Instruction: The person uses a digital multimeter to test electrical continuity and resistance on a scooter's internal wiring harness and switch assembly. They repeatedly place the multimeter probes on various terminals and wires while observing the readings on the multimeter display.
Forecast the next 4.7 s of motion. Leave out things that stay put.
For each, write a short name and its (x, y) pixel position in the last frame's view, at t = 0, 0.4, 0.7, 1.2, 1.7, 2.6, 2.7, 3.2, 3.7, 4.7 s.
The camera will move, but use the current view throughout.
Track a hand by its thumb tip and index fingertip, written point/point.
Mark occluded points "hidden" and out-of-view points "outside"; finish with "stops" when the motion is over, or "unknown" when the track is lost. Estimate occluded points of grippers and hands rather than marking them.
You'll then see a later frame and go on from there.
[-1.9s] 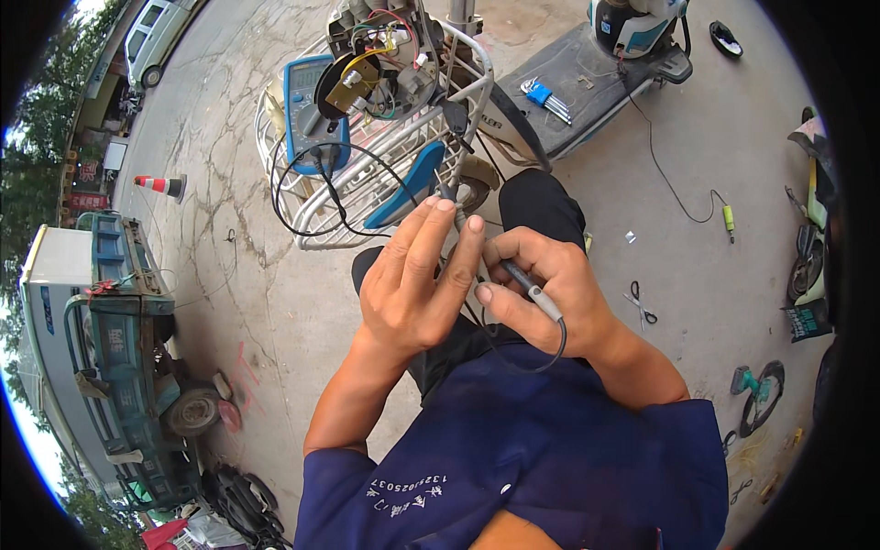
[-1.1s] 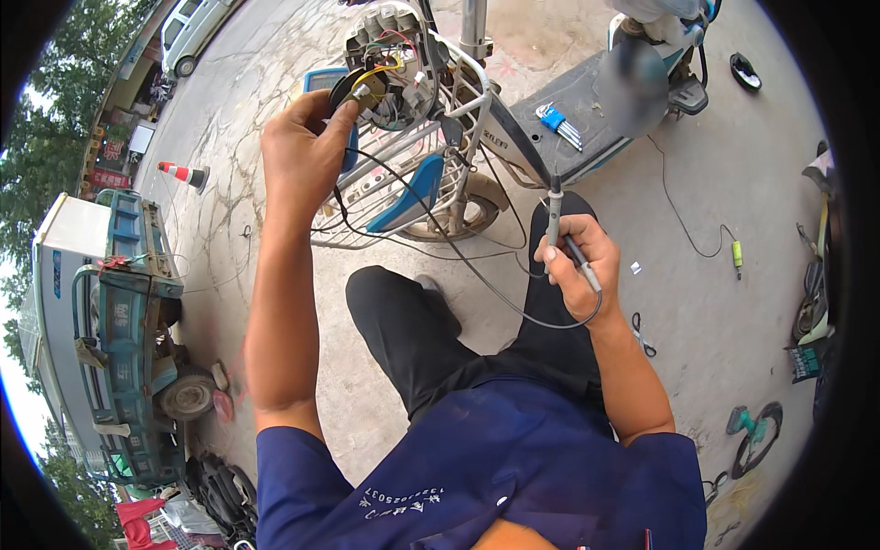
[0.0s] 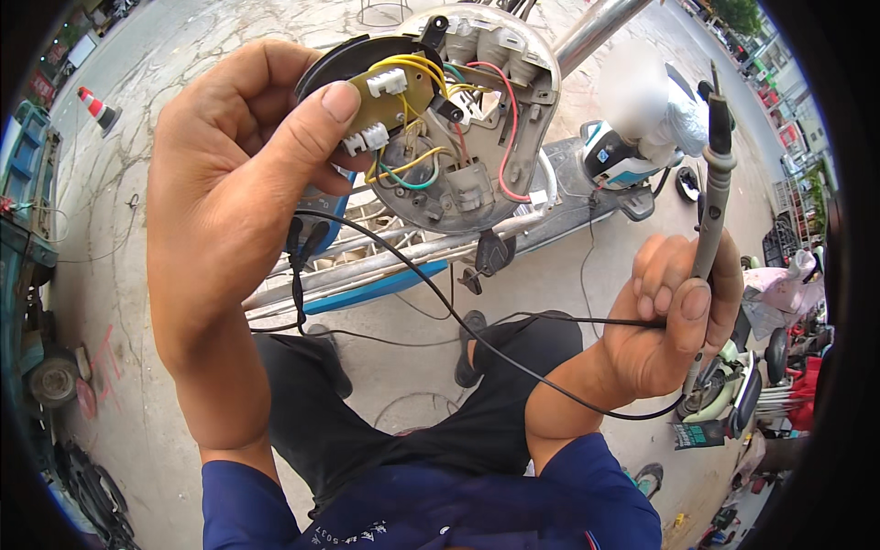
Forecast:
grey multimeter probe: (711, 227) (592, 258) (528, 276) (494, 257) (523, 242) (665, 253) (657, 235) (643, 215) (631, 223) (511, 303)
black multimeter probe: (701, 220) (666, 319) (612, 314) (572, 307) (600, 302) (687, 313) (687, 310) (683, 297) (673, 296) (583, 344)
round black gauge with circuit board: (369, 96) (356, 90) (339, 82) (329, 81) (332, 84) (304, 101) (301, 98) (292, 99) (315, 101) (322, 126)
left hand: (358, 77)/(346, 79) (328, 71)/(327, 69) (301, 66)/(308, 58) (292, 61)/(301, 56) (296, 66)/(305, 59) (240, 112)/(258, 90) (233, 114)/(252, 89) (216, 127)/(241, 90) (243, 111)/(258, 87) (276, 116)/(268, 76)
right hand: (695, 293)/(709, 207) (606, 326)/(646, 279) (567, 328)/(580, 287) (524, 314)/(534, 271) (544, 301)/(564, 261) (618, 364)/(701, 323) (618, 365)/(699, 309) (619, 366)/(690, 288) (591, 355)/(663, 300) (508, 371)/(554, 328)

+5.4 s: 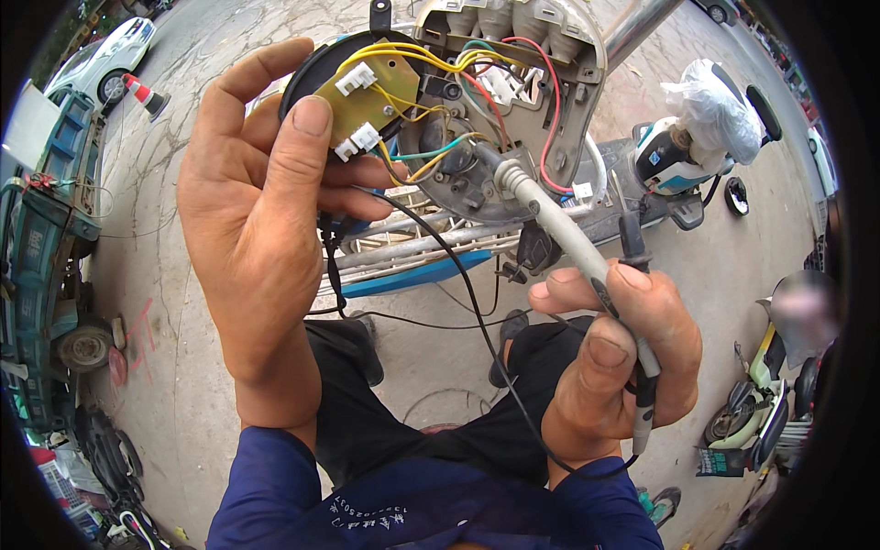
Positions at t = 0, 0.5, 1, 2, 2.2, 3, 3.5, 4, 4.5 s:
grey multimeter probe: (567, 234) (566, 232) (578, 232) (587, 256) (585, 265) (562, 265) (581, 259) (562, 253) (563, 245)
black multimeter probe: (639, 289) (636, 285) (640, 277) (657, 303) (655, 312) (613, 363) (644, 341) (628, 313) (631, 306)
round black gauge with circuit board: (357, 99) (365, 99) (381, 95) (405, 78) (429, 80) (443, 100) (400, 61) (389, 64) (390, 65)
left hand: (312, 88)/(302, 51) (330, 93)/(312, 47) (385, 138)/(334, 69) (388, 115)/(359, 56) (396, 131)/(371, 72) (421, 153)/(422, 116) (364, 92)/(378, 76) (348, 94)/(358, 68) (349, 95)/(354, 66)
right hand: (595, 366)/(613, 270) (591, 355)/(611, 256) (596, 344)/(619, 248) (596, 357)/(638, 295) (581, 350)/(628, 305) (560, 319)/(585, 281) (575, 329)/(615, 294) (545, 317)/(601, 290) (545, 315)/(599, 288)

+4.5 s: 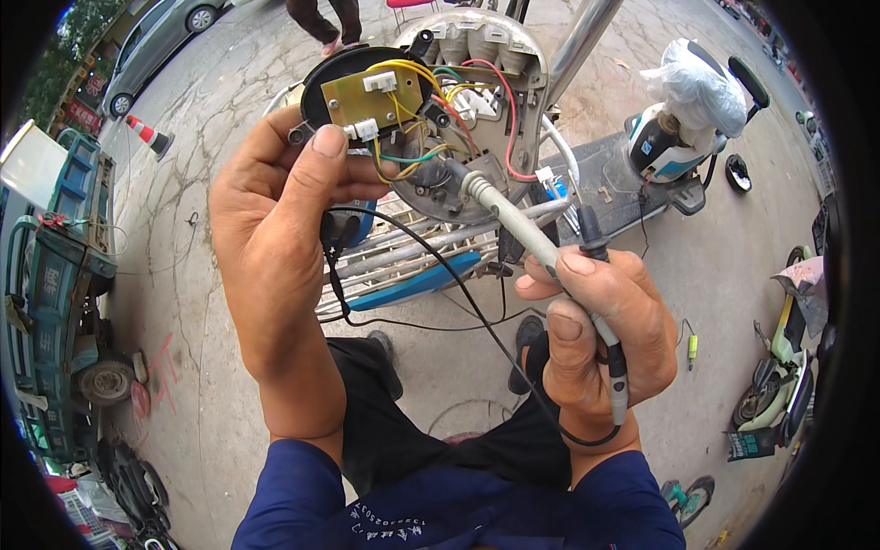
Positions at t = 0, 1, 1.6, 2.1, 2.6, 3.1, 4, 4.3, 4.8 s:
grey multimeter probe: (528, 234) (553, 257) (581, 245) (590, 251) (556, 272) (546, 265) (598, 232) (644, 230) (631, 263)
black multimeter probe: (601, 282) (627, 302) (650, 276) (658, 282) (638, 319) (626, 305) (664, 281) (690, 281) (695, 259)
round black gauge with circuit board: (364, 99) (365, 103) (372, 99) (372, 100) (368, 103) (370, 103) (376, 103) (376, 104) (369, 127)
left hand: (331, 129)/(336, 102) (328, 140)/(324, 108) (316, 144)/(313, 109) (309, 147)/(310, 113) (314, 140)/(330, 112) (315, 136)/(333, 112) (322, 138)/(324, 105) (318, 145)/(311, 117) (305, 167)/(308, 130)
right hand: (524, 301)/(560, 266) (548, 335)/(587, 298) (629, 353)/(640, 275) (632, 360)/(649, 285) (560, 351)/(597, 328) (534, 336)/(581, 315) (605, 332)/(649, 288) (635, 359)/(690, 295) (688, 360)/(696, 284)

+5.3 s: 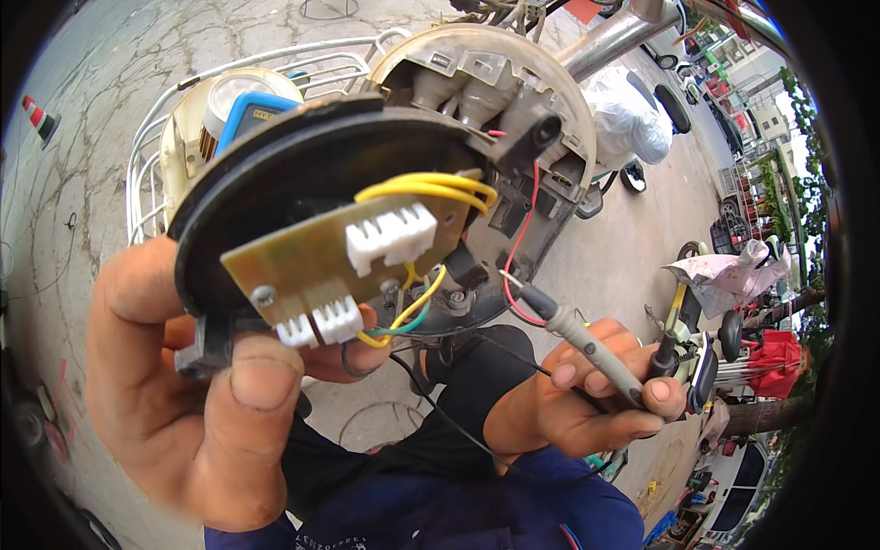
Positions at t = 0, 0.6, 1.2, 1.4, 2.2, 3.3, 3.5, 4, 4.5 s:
grey multimeter probe: (600, 356) (715, 354) (486, 360) (485, 344) (469, 406) (469, 348) (472, 342) (520, 377) (612, 484)
black multimeter probe: (663, 362) (709, 400) (507, 342) (502, 338) (493, 347) (500, 325) (503, 324) (548, 337) (668, 434)
round black gauge with circuit board: (337, 234) (334, 170) (336, 181) (342, 195) (363, 234) (395, 233) (396, 227) (400, 243) (421, 232)
black-headed ignition key with keyring: (467, 331) (467, 331) (467, 331) (465, 331) (460, 324) (496, 334) (502, 332) (498, 339) (498, 339)
left hand: (242, 318)/(202, 210) (245, 252)/(252, 162) (274, 281)/(261, 175) (285, 310)/(272, 199) (325, 350)/(299, 222) (358, 342)/(336, 242) (362, 320)/(341, 236) (376, 323)/(360, 240) (390, 309)/(376, 234)
right hand: (653, 441)/(659, 382) (716, 430)/(727, 371) (436, 335)/(482, 311) (439, 325)/(474, 300) (471, 328)/(441, 312) (483, 292)/(446, 319) (485, 292)/(454, 322) (523, 325)/(500, 323) (665, 493)/(632, 436)

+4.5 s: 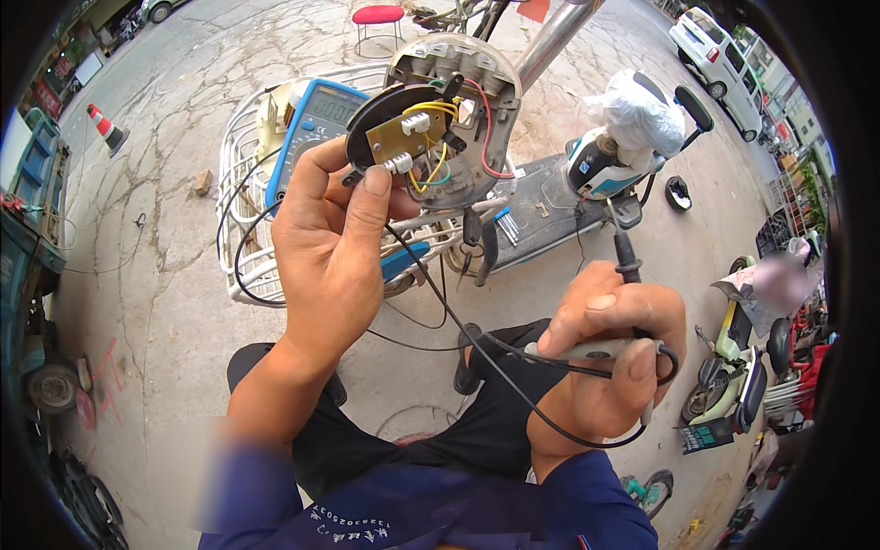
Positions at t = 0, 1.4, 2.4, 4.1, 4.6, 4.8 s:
grey multimeter probe: (584, 351) (526, 309) (526, 257) (386, 303) (378, 270) (370, 261)
black multimeter probe: (633, 282) (638, 312) (617, 299) (457, 130) (467, 150) (462, 150)
round black gauge with circuit board: (399, 133) (385, 135) (370, 136) (380, 139) (396, 158) (393, 163)
left hand: (380, 174)/(377, 142) (366, 169)/(367, 149) (362, 176)/(371, 147) (412, 279)/(395, 251) (392, 268)/(382, 245) (384, 259)/(375, 238)
right hand: (654, 361)/(599, 299) (546, 340)/(653, 283) (550, 317)/(625, 252) (398, 147)/(401, 88) (400, 160)/(421, 108) (391, 164)/(418, 112)

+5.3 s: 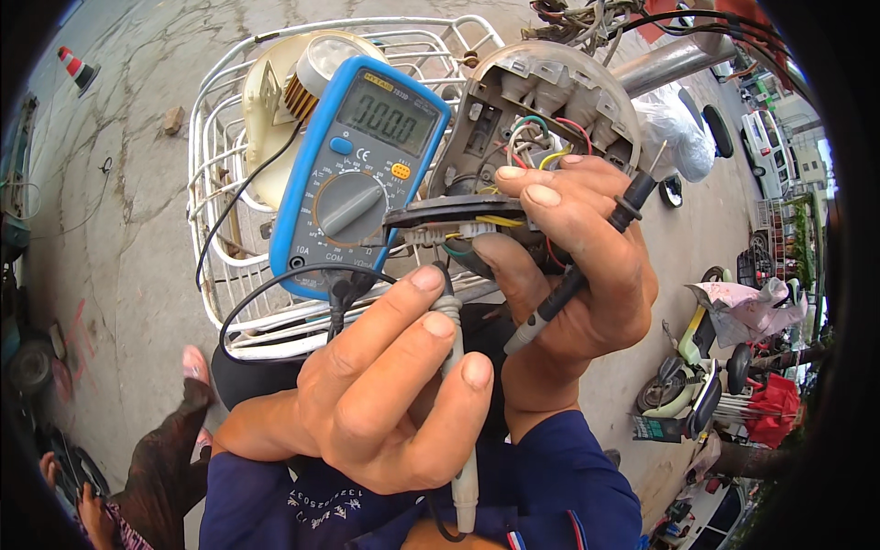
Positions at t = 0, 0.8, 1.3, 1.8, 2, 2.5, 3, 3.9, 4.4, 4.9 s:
grey multimeter probe: (455, 364) (447, 362) (443, 359) (456, 369) (459, 372) (474, 382) (473, 386) (482, 394) (490, 399) (496, 398)
black multimeter probe: (584, 268) (582, 271) (594, 271) (676, 342) (627, 303) (608, 288) (558, 258) (561, 300) (574, 302) (561, 305)
round black gauge with circuit board: (458, 216) (447, 217) (445, 208) (452, 204) (452, 204) (452, 204) (451, 217) (464, 258) (458, 251) (455, 256)
left hand: (458, 339)/(481, 353) (446, 333)/(476, 348) (438, 324)/(464, 336) (452, 331)/(475, 337) (460, 339)/(476, 337) (469, 344)/(478, 348) (473, 352)/(483, 369) (488, 376)/(495, 382) (495, 381)/(524, 390) (487, 371)/(545, 400)
right hand: (470, 247)/(541, 196) (469, 246)/(538, 200) (488, 246)/(572, 186) (695, 434)/(703, 223) (640, 348)/(643, 221) (620, 361)/(581, 204) (544, 333)/(541, 181) (543, 369)/(552, 233) (528, 342)/(546, 229) (525, 350)/(540, 237)

